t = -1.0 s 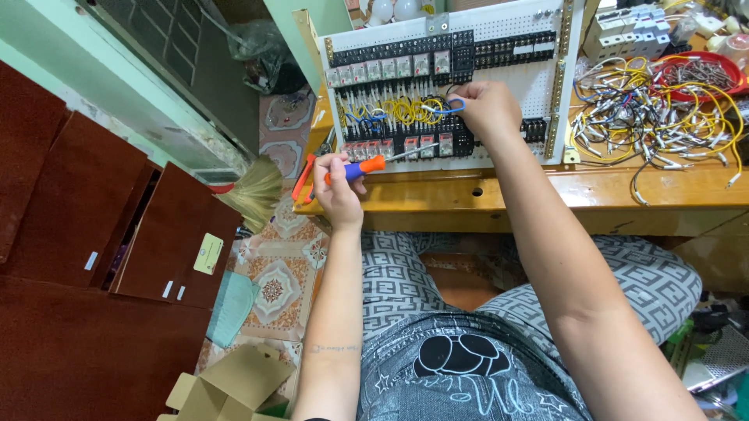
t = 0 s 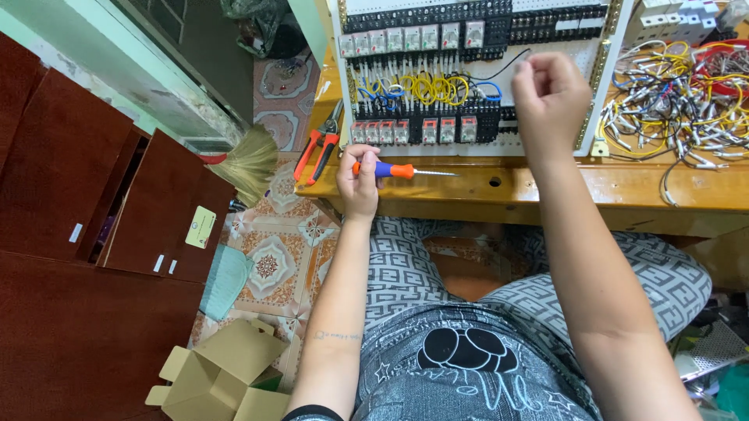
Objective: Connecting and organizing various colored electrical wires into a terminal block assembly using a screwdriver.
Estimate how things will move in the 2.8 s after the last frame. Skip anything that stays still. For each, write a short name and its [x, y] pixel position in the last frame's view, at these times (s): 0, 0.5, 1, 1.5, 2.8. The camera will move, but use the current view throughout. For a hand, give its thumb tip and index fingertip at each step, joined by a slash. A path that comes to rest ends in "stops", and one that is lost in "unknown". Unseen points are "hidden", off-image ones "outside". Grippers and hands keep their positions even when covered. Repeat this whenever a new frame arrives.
orange and blue screwdriver: [399, 171] [397, 171] [374, 98] [453, 68] hidden
black wire: [500, 71] [480, 123] [472, 89] [471, 86] hidden
blue wire: [494, 90] [494, 90] [494, 90] [486, 122] [486, 130]
left hand: [369, 156]/[376, 153] [362, 152]/[371, 152] [344, 111]/[330, 90] [448, 79]/[452, 50] [467, 71]/outside
right hand: [525, 68]/[521, 72] [490, 160]/[485, 165] [495, 76]/[487, 66] [481, 93]/[480, 91] [480, 98]/[479, 96]

